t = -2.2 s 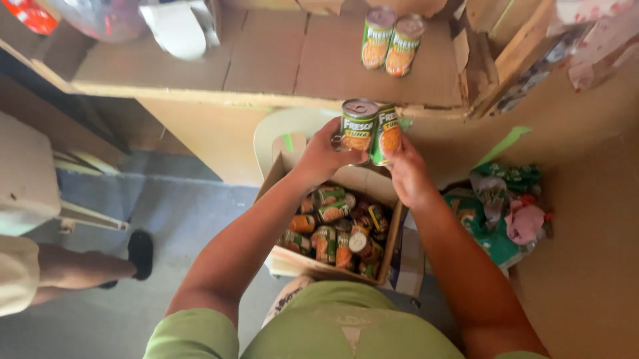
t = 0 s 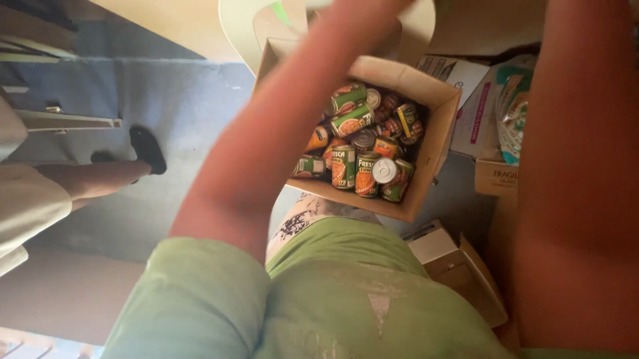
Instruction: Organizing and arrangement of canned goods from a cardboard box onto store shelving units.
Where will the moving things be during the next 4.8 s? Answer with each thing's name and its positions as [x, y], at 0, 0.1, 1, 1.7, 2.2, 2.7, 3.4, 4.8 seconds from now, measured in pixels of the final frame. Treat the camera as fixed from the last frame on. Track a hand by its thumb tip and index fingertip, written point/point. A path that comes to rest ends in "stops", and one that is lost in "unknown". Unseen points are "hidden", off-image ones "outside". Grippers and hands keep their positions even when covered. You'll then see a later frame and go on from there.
green Fresca tuna can: [351, 121] [351, 121] [362, 109] [342, 100] outside outside outside outside
green Fresca tuna can: hidden hidden [415, 134] [425, 131] [459, 16] outside outside outside
right hand: outside [476, 13]/outside [432, 120]/[412, 114] [438, 120]/[424, 111] [444, 14]/outside outside outside outside

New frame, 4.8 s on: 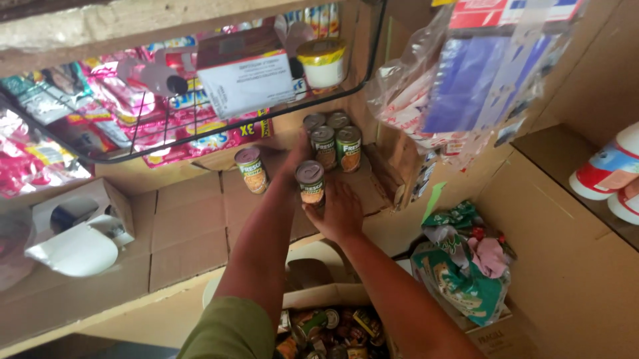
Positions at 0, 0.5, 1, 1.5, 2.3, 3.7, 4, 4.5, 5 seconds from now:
green Fresca tuna can: [253, 171] [253, 170] [298, 142] [291, 138] stops
green Fresca tuna can: [310, 183] [309, 185] [308, 183] [308, 173] hidden hidden hidden hidden [295, 160]
green Fresca tuna can: hidden hidden hidden hidden hidden hidden [299, 324] [294, 334] [298, 310]
green Fresca tuna can: hidden hidden hidden hidden hidden [333, 343] [352, 343] [365, 348] [361, 288]
left hand: [302, 126]/[331, 122] [265, 190]/[252, 179] [293, 160]/[287, 156] [308, 195]/[298, 178] [289, 296]/[288, 272] [305, 305]/[304, 294] [299, 326]/[301, 309] [304, 345]/[286, 330] [304, 276]/[318, 264]

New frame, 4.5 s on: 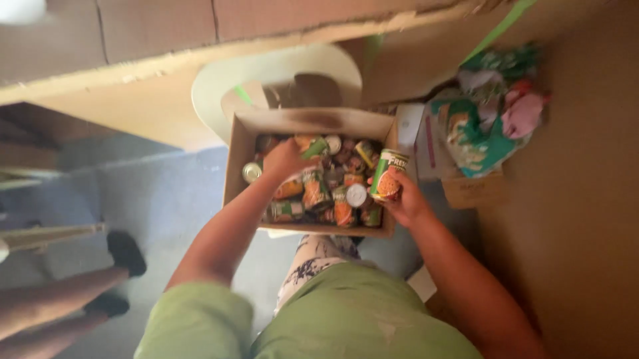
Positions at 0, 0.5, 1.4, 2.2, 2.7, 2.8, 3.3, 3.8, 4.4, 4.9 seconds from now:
green Fresca tuna can: [310, 149] [369, 129] outside outside stops
green Fresca tuna can: [389, 176] [443, 102] outside outside stops
green Fresca tuna can: hidden hidden hidden hidden hidden hidden hidden [259, 158] [228, 12] outside
green Fresca tuna can: hidden hidden hidden hidden [298, 189] [298, 189] [305, 174] [293, 177] [356, 61] outside
left hand: [316, 162]/[298, 145] [346, 73]/[365, 62] outside outside unknown
right hand: [392, 170]/[380, 166] [434, 80]/[413, 76] outside [415, 11]/outside [392, 74]/[401, 48] [353, 107]/[362, 77] [305, 197]/[314, 161] [298, 173]/[310, 157] [360, 87]/[361, 58] outside

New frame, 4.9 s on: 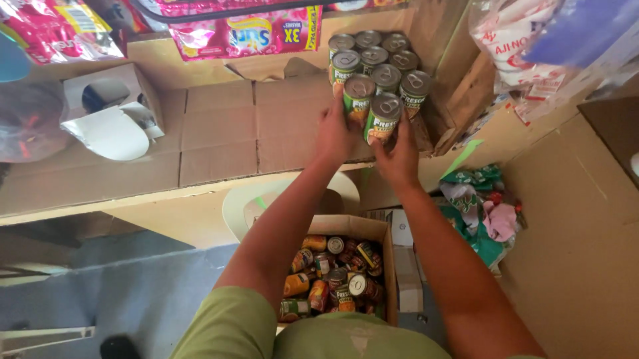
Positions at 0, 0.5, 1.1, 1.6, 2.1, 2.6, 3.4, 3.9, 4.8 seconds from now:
green Fresca tuna can: [357, 101] [349, 88] [347, 119] stops
green Fresca tuna can: [382, 120] [386, 116] [411, 125] [406, 137] hidden hidden hidden hidden [413, 110]
green Fresca tuna can: [293, 309] [293, 309] [293, 309] [293, 309] [293, 309] [293, 302] [294, 290] [302, 280] [350, 110]
green Fresca tuna can: [344, 300] [344, 300] [344, 300] [344, 300] [344, 300] [344, 300] [344, 300] [336, 291] [383, 118]
left hand: [355, 123]/[338, 87] [347, 115]/[321, 81] [379, 157]/[386, 140] [377, 161]/[380, 140] [362, 222]/[365, 214] [304, 290]/[304, 282] [287, 304]/[286, 281] [296, 281]/[303, 275] [359, 130]/[334, 96]
right hand: [371, 138]/[400, 104] [377, 138]/[402, 108] [403, 152]/[425, 127] [402, 157]/[412, 134] [380, 216]/[382, 201] [358, 291]/[349, 259] [347, 261]/[352, 234] [331, 305]/[338, 273] [371, 133]/[396, 93]

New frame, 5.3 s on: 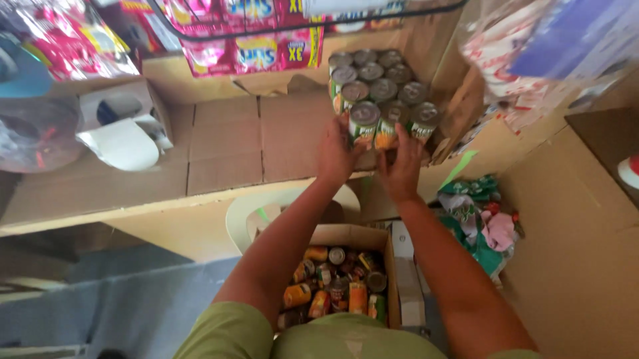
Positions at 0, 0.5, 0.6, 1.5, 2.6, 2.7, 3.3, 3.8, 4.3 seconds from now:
green Fresca tuna can: [363, 125] [360, 127] [346, 120] stops
green Fresca tuna can: [390, 125] [377, 119] stops
green Fresca tuna can: hidden hidden hidden [266, 283] [279, 281] [280, 280] [308, 277] [294, 213] [260, 135]
green Fresca tuna can: [376, 308] [376, 308] [376, 308] hidden [370, 309] [369, 310] [349, 284] [317, 223] [273, 142]
left hand: [364, 146]/[344, 120] [361, 144]/[341, 114] [360, 146]/[341, 118] [291, 284]/[290, 282] [270, 285]/[263, 278] [276, 288]/[264, 277] [299, 288]/[308, 270] [303, 224]/[285, 201] [268, 152]/[243, 123]
right hand: [381, 151]/[393, 127] [381, 163]/[382, 147] [380, 177]/[380, 164] [360, 305]/[366, 280] [365, 293]/[370, 278] [366, 293]/[368, 276] [344, 297]/[343, 275] [315, 231]/[315, 210] [284, 150]/[273, 135]

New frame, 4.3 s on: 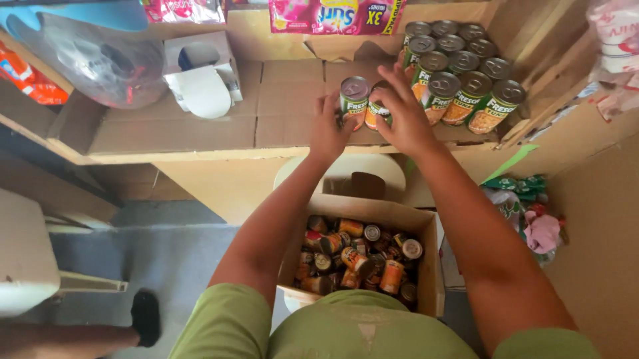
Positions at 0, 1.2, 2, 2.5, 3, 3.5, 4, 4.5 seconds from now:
green Fresca tuna can: [353, 103] [362, 48] [369, 48] stops
green Fresca tuna can: [378, 106] [388, 51] [395, 43] [392, 49] stops
orange-labeled can: [356, 261] [356, 261] [356, 261] [356, 261] [356, 261] [369, 246] [344, 248] [349, 231]
orange-labeled can: [391, 276] [391, 276] [391, 276] [391, 276] [391, 276] [396, 242] [391, 250] [397, 226]
left hand: [355, 120]/[338, 91] [365, 69]/[347, 55] [365, 67]/[353, 53] [369, 78]/[358, 71] unknown
right hand: [376, 117]/[374, 102] [381, 78]/[386, 76] [379, 89]/[394, 56] [383, 102]/[389, 80] [392, 178]/[396, 159] [389, 256]/[395, 232] [392, 275]/[390, 236] [412, 234]/[393, 224]

